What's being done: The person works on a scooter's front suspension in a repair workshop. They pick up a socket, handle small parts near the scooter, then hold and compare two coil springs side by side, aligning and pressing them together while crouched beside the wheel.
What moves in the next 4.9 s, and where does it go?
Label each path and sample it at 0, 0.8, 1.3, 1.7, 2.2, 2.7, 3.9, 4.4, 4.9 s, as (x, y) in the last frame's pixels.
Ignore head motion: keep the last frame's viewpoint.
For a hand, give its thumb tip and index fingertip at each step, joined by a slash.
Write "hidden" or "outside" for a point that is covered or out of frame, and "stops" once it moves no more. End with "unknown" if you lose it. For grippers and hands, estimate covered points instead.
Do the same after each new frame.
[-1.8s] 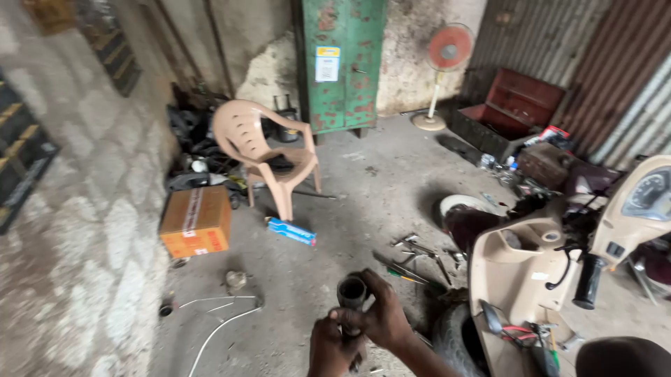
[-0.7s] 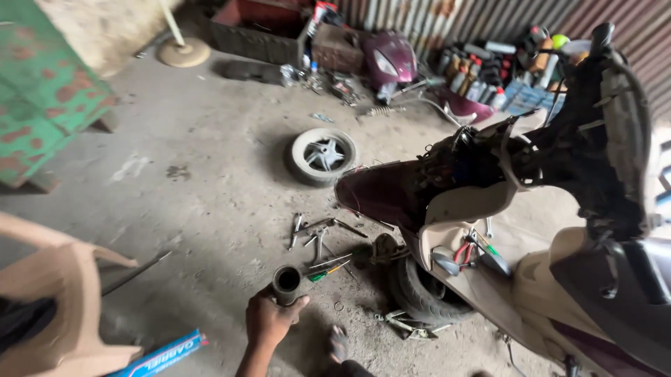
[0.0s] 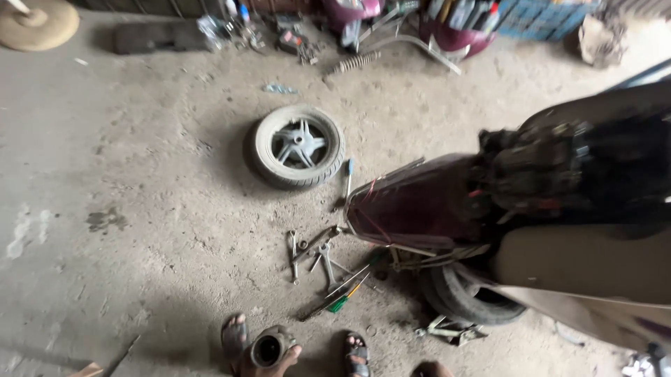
metal fork outer tube: (270, 349) (261, 253) (278, 245) (273, 247) (282, 237) (282, 239) hidden (282, 200) (282, 200)
long green-handled flat screwdriver: (363, 269) (363, 269) (363, 269) (369, 249) (282, 208) (270, 193) hidden (272, 204) (283, 208)
left hand: (295, 350)/(285, 334) (279, 247)/(274, 241) (290, 239)/(287, 232) (288, 243)/(282, 239) (287, 237)/(284, 235) (284, 238)/(279, 233) unknown
right hand: outside/(404, 375) (369, 284)/(365, 278) (371, 284)/(363, 273) (370, 278)/(362, 270) (294, 238)/(292, 243) (280, 223)/(278, 231) unknown

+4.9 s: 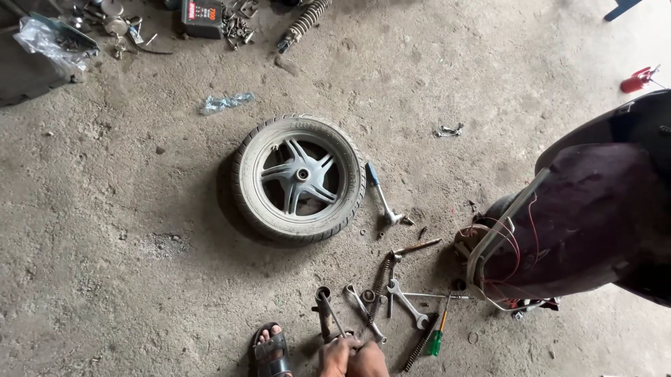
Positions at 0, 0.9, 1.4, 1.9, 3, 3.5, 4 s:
long green-handled flat screwdriver: (338, 324) hidden hidden (329, 306) (348, 295) stops
small ring-shaped fork seal: hidden hidden hidden hidden (277, 272) (315, 280) (449, 307)
left hand: (357, 344)/(354, 341) (337, 354)/(338, 359) unknown
right hand: (349, 350)/(364, 351) (331, 375)/(344, 372) unknown

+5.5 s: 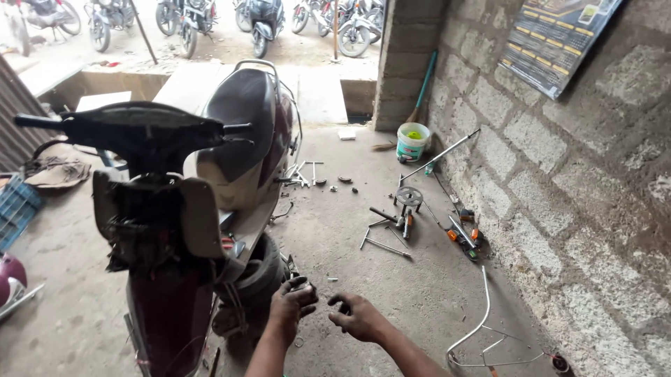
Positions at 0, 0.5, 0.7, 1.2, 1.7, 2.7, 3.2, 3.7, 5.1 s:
small ring-shaped fork seal: (305, 291) (302, 259) (306, 237) (316, 186) (290, 159) (289, 213) (289, 247) (261, 266) outside
left hand: (307, 288)/(305, 278) (304, 246)/(304, 248) (298, 225)/(302, 232) (317, 176)/(316, 181) (292, 151)/(288, 156) (315, 218)/(312, 220) (279, 245)/(278, 247) (263, 257)/(254, 265) outside

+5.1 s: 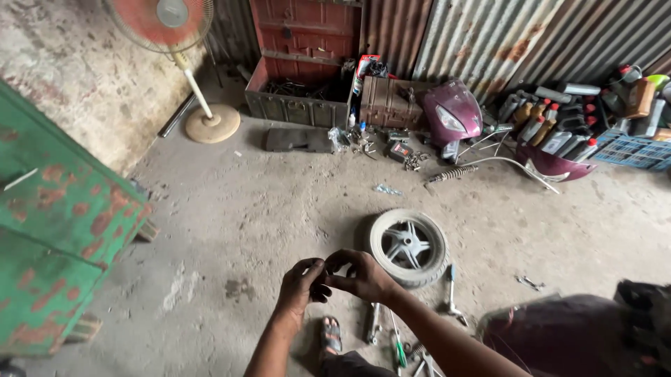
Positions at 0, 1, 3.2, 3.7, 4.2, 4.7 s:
small ring-shaped fork seal: (322, 276) (323, 102) (369, 73) (412, 96) (468, 141) (471, 167)
dark greasy rag: hidden hidden (386, 54) (405, 98) (417, 181) (427, 202)
left hand: (320, 262)/(324, 262) (323, 96)/(326, 107) (365, 73)/(373, 76) (409, 104)/(416, 106) (463, 138)/(484, 143) (486, 150)/(475, 176)
right hand: (328, 282)/(329, 265) (320, 97)/(326, 96) (390, 50)/(395, 44) (410, 90)/(411, 98) (435, 172)/(432, 180) (456, 194)/(454, 201)

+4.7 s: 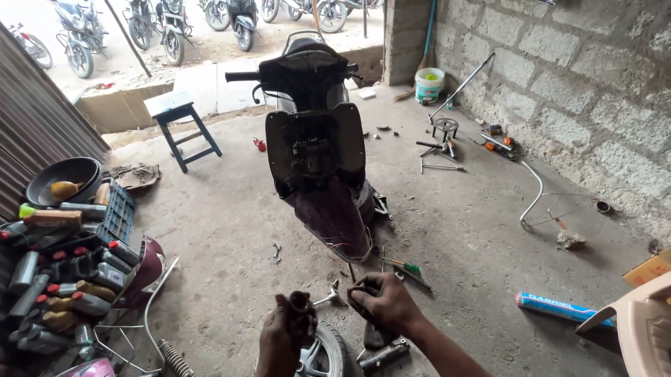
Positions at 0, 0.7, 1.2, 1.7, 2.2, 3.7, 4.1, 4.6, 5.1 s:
small ring-shaped fork seal: (300, 303) (332, 291) (320, 285) (341, 285) (347, 289) (351, 255) (339, 284) (338, 277) (339, 288)
dark greasy rag: (372, 317) (365, 340) (390, 302) (375, 301) (372, 316) (359, 284) (350, 308) (350, 294) (358, 330)
left hand: (278, 296)/(307, 295) (332, 299)/(334, 287) (314, 290)/(309, 262) (347, 292)/(342, 266) (357, 314)/(343, 274) (342, 252)/(345, 223) (332, 280)/(344, 274) (342, 282)/(350, 275) (345, 297)/(348, 273)
right hand: (353, 294)/(354, 296) (334, 296)/(341, 298) (399, 302)/(382, 285) (361, 299)/(351, 275) (363, 297)/(359, 288) (353, 257)/(352, 267) (358, 271)/(356, 263) (337, 280)/(341, 278) (346, 283)/(338, 292)

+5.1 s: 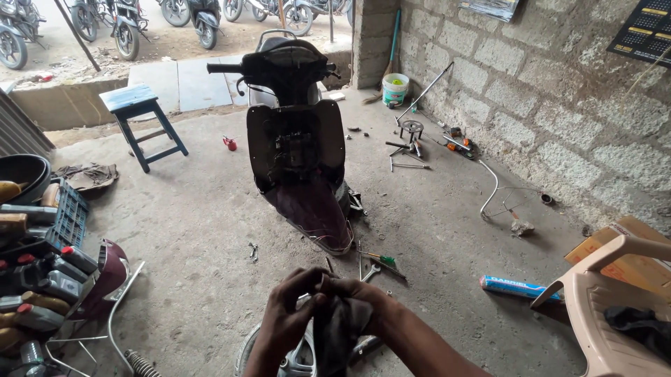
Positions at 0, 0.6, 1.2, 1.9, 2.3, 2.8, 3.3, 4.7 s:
small ring-shaped fork seal: (317, 287) (307, 286) (319, 278) (353, 283) (379, 277) (431, 268) (492, 254) hidden
dark greasy rag: (338, 327) (349, 277) (368, 303) (377, 303) (422, 318) (462, 267) (492, 246) hidden
left hand: (324, 295)/(326, 271) (288, 274)/(311, 282) (322, 286)/(326, 272) (350, 284)/(362, 286) (387, 279)/(383, 260) (422, 254)/(434, 247) (492, 233)/(500, 231) (477, 114)/(473, 109)
right hand: (324, 282)/(317, 291) (334, 279)/(327, 267) (357, 264)/(349, 269) (366, 292)/(356, 285) (415, 284)/(408, 273) (464, 252)/(459, 234) (507, 224)/(499, 215) (491, 112)/(464, 117)

